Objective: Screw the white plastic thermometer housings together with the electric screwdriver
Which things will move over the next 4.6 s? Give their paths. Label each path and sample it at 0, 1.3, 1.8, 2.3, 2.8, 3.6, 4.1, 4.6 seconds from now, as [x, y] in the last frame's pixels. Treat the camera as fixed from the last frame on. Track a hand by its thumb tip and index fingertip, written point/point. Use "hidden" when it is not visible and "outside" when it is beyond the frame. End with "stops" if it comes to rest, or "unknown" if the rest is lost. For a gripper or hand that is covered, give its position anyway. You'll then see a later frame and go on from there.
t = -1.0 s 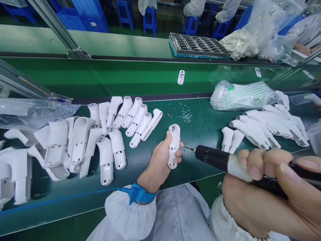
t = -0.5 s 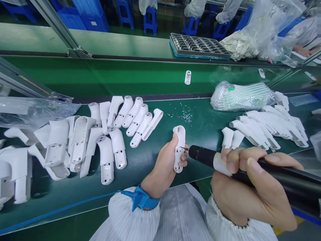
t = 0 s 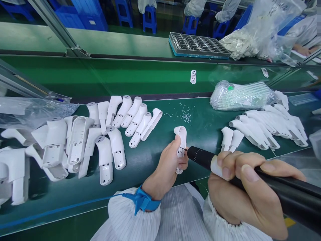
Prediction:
black electric screwdriver: [243, 174] [252, 149] [249, 155] [248, 165] [236, 172] [247, 172] [315, 185] [298, 160]
white plastic thermometer housing: [181, 149] [165, 137] [165, 136] [166, 134] [174, 153] [183, 151] [222, 139] [236, 137]
left hand: [186, 131]/[186, 146] [188, 140]/[191, 145] [182, 142]/[185, 143] [169, 136]/[169, 139] [173, 131]/[183, 143] [186, 134]/[187, 149] [223, 155]/[221, 144] [208, 144]/[207, 140]
right hand: [241, 172]/[272, 171] [264, 140]/[271, 140] [260, 147]/[270, 147] [272, 164]/[292, 160] [238, 166]/[261, 163] [248, 163]/[269, 161] outside [303, 151]/[318, 155]

